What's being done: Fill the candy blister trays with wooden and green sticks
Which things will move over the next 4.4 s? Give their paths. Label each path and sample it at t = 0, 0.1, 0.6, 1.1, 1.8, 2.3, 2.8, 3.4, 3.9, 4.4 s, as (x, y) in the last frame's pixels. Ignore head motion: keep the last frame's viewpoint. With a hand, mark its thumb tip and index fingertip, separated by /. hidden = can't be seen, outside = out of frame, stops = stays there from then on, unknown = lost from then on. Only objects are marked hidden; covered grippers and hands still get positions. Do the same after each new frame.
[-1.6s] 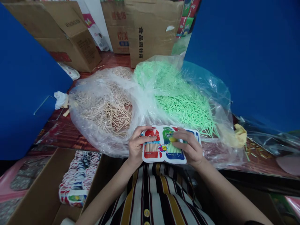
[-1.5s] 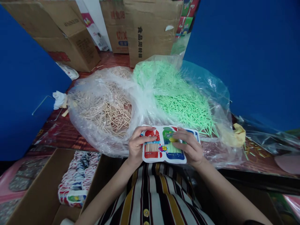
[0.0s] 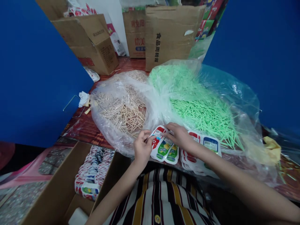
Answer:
red and green candy pouch: (160, 144) (161, 142) (160, 143) (150, 145) (146, 149) (147, 148) (143, 146) (143, 145) stops
left hand: (153, 135)/(151, 133) (155, 135)/(152, 134) (151, 135)/(152, 138) (141, 136)/(144, 139) (135, 141)/(139, 142) (136, 141)/(139, 144) (132, 139)/(135, 142) (132, 139)/(135, 141) (132, 138)/(134, 142) (134, 137)/(136, 139)
right hand: (162, 133)/(163, 131) (162, 130)/(165, 134) (156, 129)/(161, 133) (143, 131)/(149, 134) (137, 118)/(138, 115) (136, 127)/(137, 124) (132, 116)/(134, 117) (132, 115)/(137, 118) (133, 106)/(135, 108) (130, 117)/(128, 118)

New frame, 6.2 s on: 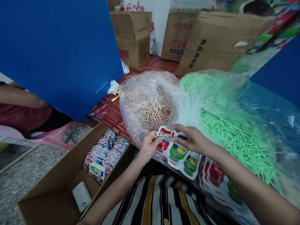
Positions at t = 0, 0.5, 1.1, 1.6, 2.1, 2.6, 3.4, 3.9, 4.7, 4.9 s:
red and green candy pouch: (172, 145) (177, 147) (179, 147) (183, 150) (193, 149) (194, 157) (192, 156) (193, 156) (189, 154) (190, 155)
left hand: (165, 137)/(163, 138) (176, 147)/(174, 143) (173, 143)/(175, 141) (172, 149)/(180, 150) (190, 150)/(190, 141) (201, 154)/(196, 149) (199, 153)/(194, 150) (198, 154)/(192, 150) (194, 151)/(189, 149) (196, 152)/(190, 150)
right hand: (172, 142)/(165, 130) (177, 140)/(171, 130) (191, 148)/(184, 146) (204, 161)/(195, 155) (205, 151)/(201, 149) (206, 148)/(205, 152) (244, 137)/(237, 135) (218, 121)/(219, 125) (212, 122)/(215, 122) (223, 125)/(233, 131)

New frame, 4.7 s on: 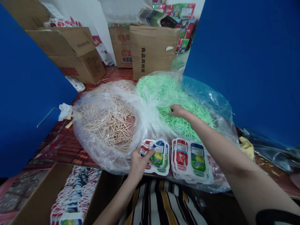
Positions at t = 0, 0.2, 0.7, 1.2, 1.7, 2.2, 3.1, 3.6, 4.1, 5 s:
red and green candy pouch: (153, 154) (154, 154) (155, 154) (157, 154) (160, 155) (159, 156) (159, 157) (159, 157) (158, 157) (159, 153)
bunch of green sticks: hidden hidden (191, 114) (192, 117) (179, 129) (171, 133) (170, 137) (166, 142) hidden hidden
left hand: (155, 149)/(153, 148) (157, 150)/(154, 149) (158, 151)/(155, 149) (159, 151)/(157, 148) (164, 151)/(161, 148) (163, 150)/(160, 148) (163, 152)/(160, 149) (162, 151)/(160, 148) (162, 151)/(159, 149) (160, 150)/(158, 147)
right hand: (169, 114)/(172, 114) (175, 115)/(183, 117) (187, 113)/(188, 118) (189, 113)/(189, 118) (178, 127)/(173, 129) (167, 135)/(160, 136) (174, 133)/(171, 134) (169, 141)/(164, 129) (166, 153)/(162, 145) (163, 152)/(164, 150)

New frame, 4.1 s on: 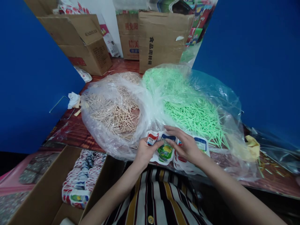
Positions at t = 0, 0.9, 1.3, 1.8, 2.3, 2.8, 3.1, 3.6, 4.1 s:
red and green candy pouch: (161, 147) (161, 143) (161, 143) (169, 152) (193, 153) stops
red and green candy pouch: (162, 158) (162, 158) (162, 158) (162, 158) (162, 158) (157, 147) (156, 147) (154, 146) (148, 151)
left hand: (164, 141)/(162, 139) (163, 140)/(161, 137) (162, 140)/(161, 137) (166, 152)/(166, 146) (174, 143)/(172, 145) (151, 139)/(146, 138) (146, 136)/(146, 140) (150, 136)/(148, 142) (137, 142)/(137, 148)
right hand: (169, 142)/(166, 135) (166, 142)/(167, 140) (167, 140)/(167, 139) (182, 156)/(176, 150) (199, 152)/(209, 137) (199, 143)/(203, 134) (173, 137)/(169, 133) (152, 132)/(153, 136) (131, 120)/(133, 122)

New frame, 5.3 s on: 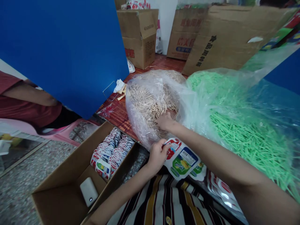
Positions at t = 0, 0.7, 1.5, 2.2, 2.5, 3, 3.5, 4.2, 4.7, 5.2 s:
red and green candy pouch: (179, 158) (174, 154) (175, 151) (174, 150) (174, 150) (174, 147) (175, 146) (174, 138) (174, 138) (174, 143)
bunch of tan sticks: hidden hidden (169, 119) (169, 119) (169, 118) (178, 114) (175, 118) (170, 119) hidden hidden
left hand: (170, 144)/(170, 149) (165, 141)/(167, 144) (165, 138)/(166, 142) (164, 137)/(165, 140) (165, 137)/(165, 141) (166, 136)/(166, 138) (167, 134)/(167, 135) (167, 131)/(166, 130) (164, 129)/(165, 130) (166, 130)/(167, 132)
right hand: (159, 126)/(159, 124) (162, 125)/(161, 124) (167, 113)/(165, 118) unknown

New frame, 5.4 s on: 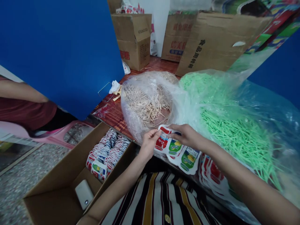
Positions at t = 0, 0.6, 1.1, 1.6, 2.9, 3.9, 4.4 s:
red and green candy pouch: (169, 142) (179, 160) (175, 171) outside outside (196, 205) (195, 173)
bunch of tan sticks: hidden hidden hidden outside outside (190, 208) (192, 179)
left hand: (163, 131)/(163, 132) (176, 153)/(173, 150) (171, 169)/(168, 167) (159, 209)/(172, 224) outside (190, 196)/(193, 185) (187, 173)/(193, 169)
right hand: (168, 137)/(163, 132) (173, 149)/(172, 143) (175, 171)/(176, 167) outside outside (214, 223)/(203, 213) (211, 186)/(201, 180)

